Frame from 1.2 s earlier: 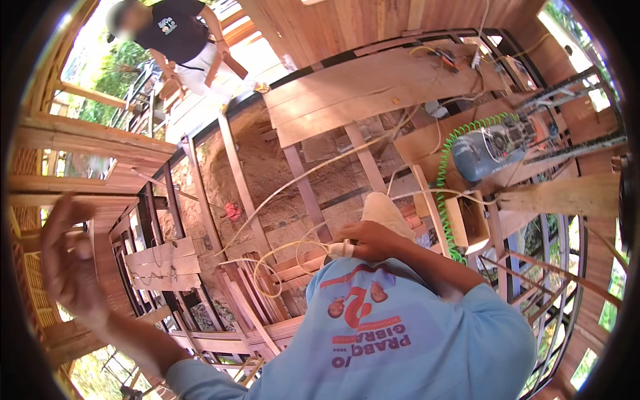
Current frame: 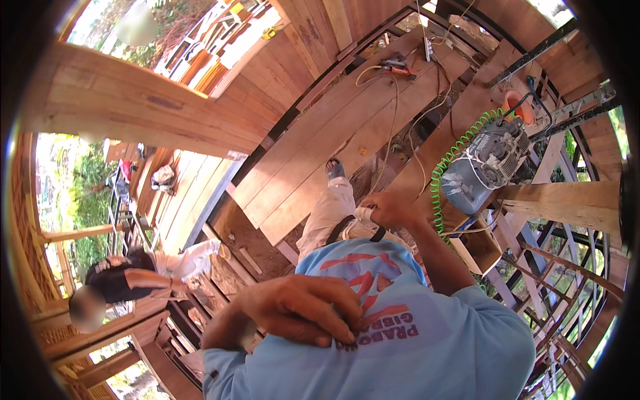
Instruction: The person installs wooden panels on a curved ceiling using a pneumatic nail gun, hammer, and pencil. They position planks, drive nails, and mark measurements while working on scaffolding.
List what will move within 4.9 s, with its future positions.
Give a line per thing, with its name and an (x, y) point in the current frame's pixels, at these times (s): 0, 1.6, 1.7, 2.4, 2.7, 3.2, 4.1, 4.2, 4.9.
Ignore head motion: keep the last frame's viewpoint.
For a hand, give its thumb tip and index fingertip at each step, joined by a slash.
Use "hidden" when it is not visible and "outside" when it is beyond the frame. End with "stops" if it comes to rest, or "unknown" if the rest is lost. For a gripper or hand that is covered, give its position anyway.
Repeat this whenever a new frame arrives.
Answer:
orange pneumatic nail gun: (398, 69) (398, 69) (398, 69) (398, 69) (404, 73) (392, 63) (355, 60) stops
left hand: (324, 353)/(354, 336) (327, 42)/(326, 47) (325, 43)/(324, 49) (328, 61)/(326, 64) (327, 57)/(328, 62) stops
right hand: (360, 214)/(365, 208) (400, 52)/(399, 54) (399, 52)/(398, 55) (407, 78)/(406, 81) (412, 75)/(410, 77) (407, 67)/(401, 66) (361, 60)/(357, 61) stops

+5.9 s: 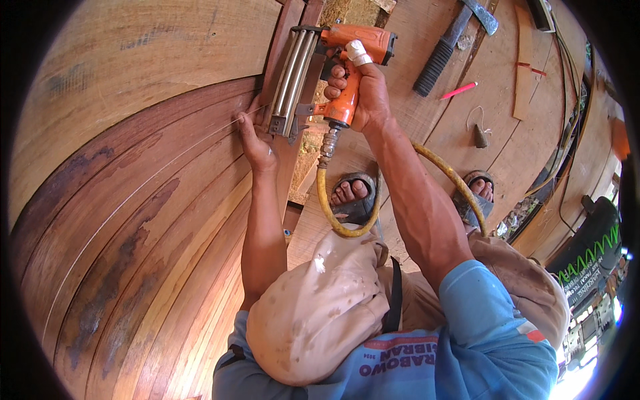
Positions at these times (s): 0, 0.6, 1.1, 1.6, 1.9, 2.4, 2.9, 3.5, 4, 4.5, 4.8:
orange pneumatic nail gun: (340, 73) (340, 73) (344, 78) (339, 80) (336, 82) (351, 93) (358, 103) (337, 92) (335, 92) (341, 92) (335, 92)
right hand: (356, 48)/(342, 55) (347, 50)/(330, 56) (354, 55)/(332, 57) (347, 61)/(326, 61) (342, 58)/(324, 64) (362, 70)/(340, 73) (369, 81)/(347, 85) (345, 71)/(325, 75) (339, 67)/(328, 78) (349, 69)/(329, 75) (342, 68)/(322, 74)

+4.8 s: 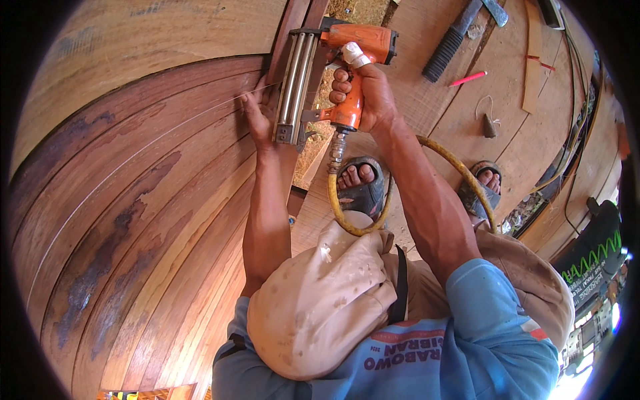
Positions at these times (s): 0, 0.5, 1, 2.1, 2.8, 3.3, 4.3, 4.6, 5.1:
orange pneumatic nail gun: (343, 74) (343, 74) (361, 69) (347, 57) (498, 27) (518, 49) (515, 29) (513, 31) hidden
left hand: (239, 93)/(269, 75) (237, 94)/(269, 75) (242, 95)/(268, 75) (245, 96)/(268, 76) (245, 98)/(263, 80) (248, 92)/(266, 77) (307, 95)/(309, 98) (328, 163)/(333, 163) (343, 206)/(331, 201)
right hand: (351, 51)/(330, 56) (352, 52)/(334, 59) (374, 48)/(349, 51) (355, 33)/(337, 41) (519, 18)/(503, 15) (540, 46)/(525, 39) unknown

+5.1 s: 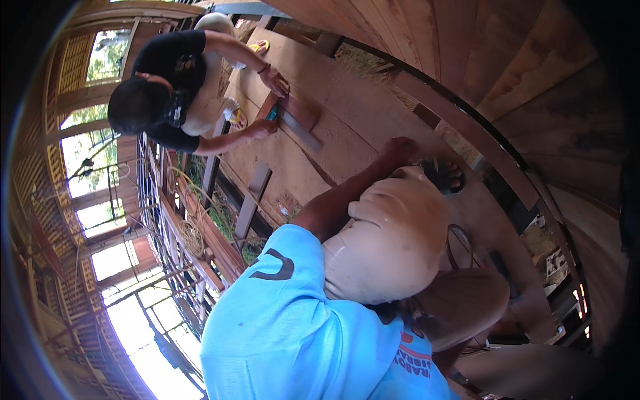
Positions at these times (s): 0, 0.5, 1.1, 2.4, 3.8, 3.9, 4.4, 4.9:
orange pneumatic nail gun: hidden hidden (511, 309) (536, 252) (343, 105) (345, 105) (376, 112) (359, 110)
left hand: (413, 161)/(418, 150) (372, 189)/(373, 185) (317, 209)/(318, 206) (307, 173)/(309, 176) (313, 126)/(316, 140) stops
right hand: (510, 301)/(516, 295) (508, 296)/(512, 291) (503, 293)/(507, 291) (514, 275)/(524, 271) (367, 126)/(384, 118) (366, 122)/(386, 117) (389, 120)/(408, 124) (379, 97)/(395, 92)

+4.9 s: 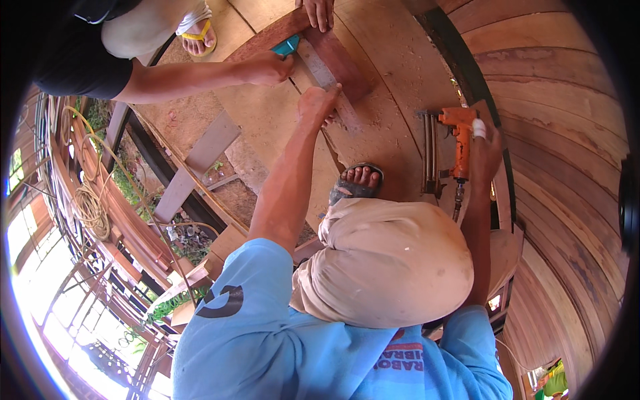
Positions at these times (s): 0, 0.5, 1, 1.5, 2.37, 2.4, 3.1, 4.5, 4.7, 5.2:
orange pneumatic nail gun: (457, 135) (457, 135) (457, 135) (457, 135) (423, 57) (416, 51) (334, 13) (326, 7) (324, 10) (324, 16)
left hand: (339, 85)/(332, 110) (340, 85)/(331, 110) (333, 90)/(322, 102) (303, 87)/(280, 71) (282, 107)/(234, 101) (281, 107)/(235, 101) (287, 110)/(239, 101) stops
right hand: (469, 122)/(476, 121) (364, 92)/(369, 81) (361, 94)/(368, 82) (435, 106)/(447, 95) (409, 56)/(417, 64) (401, 49)/(411, 58) (328, 15)/(333, 19) (322, 7)/(331, 12) (317, 11)/(327, 16) (322, 17)/(328, 20)

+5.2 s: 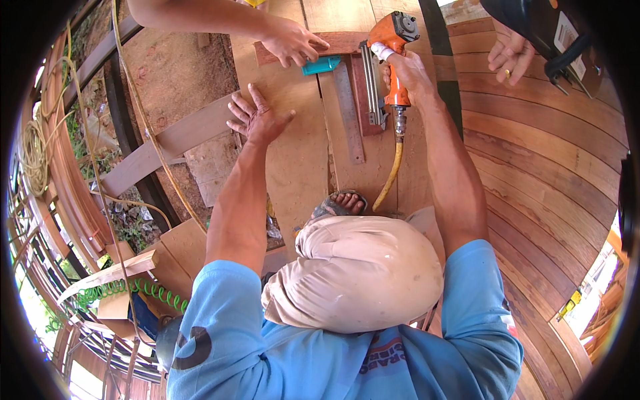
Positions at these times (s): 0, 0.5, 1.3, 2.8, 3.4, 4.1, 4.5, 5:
orange pneumatic nail gun: (391, 58) (389, 60) (398, 52) (387, 49) (422, 113) (447, 184) (441, 229) (424, 264)
right hand: (382, 55)/(382, 59) (379, 56)/(378, 61) (388, 45)/(391, 52) (371, 40)/(377, 53) (405, 108)/(405, 111) (433, 183)/(441, 178) (432, 235)/(443, 221) (415, 267)/(428, 255)

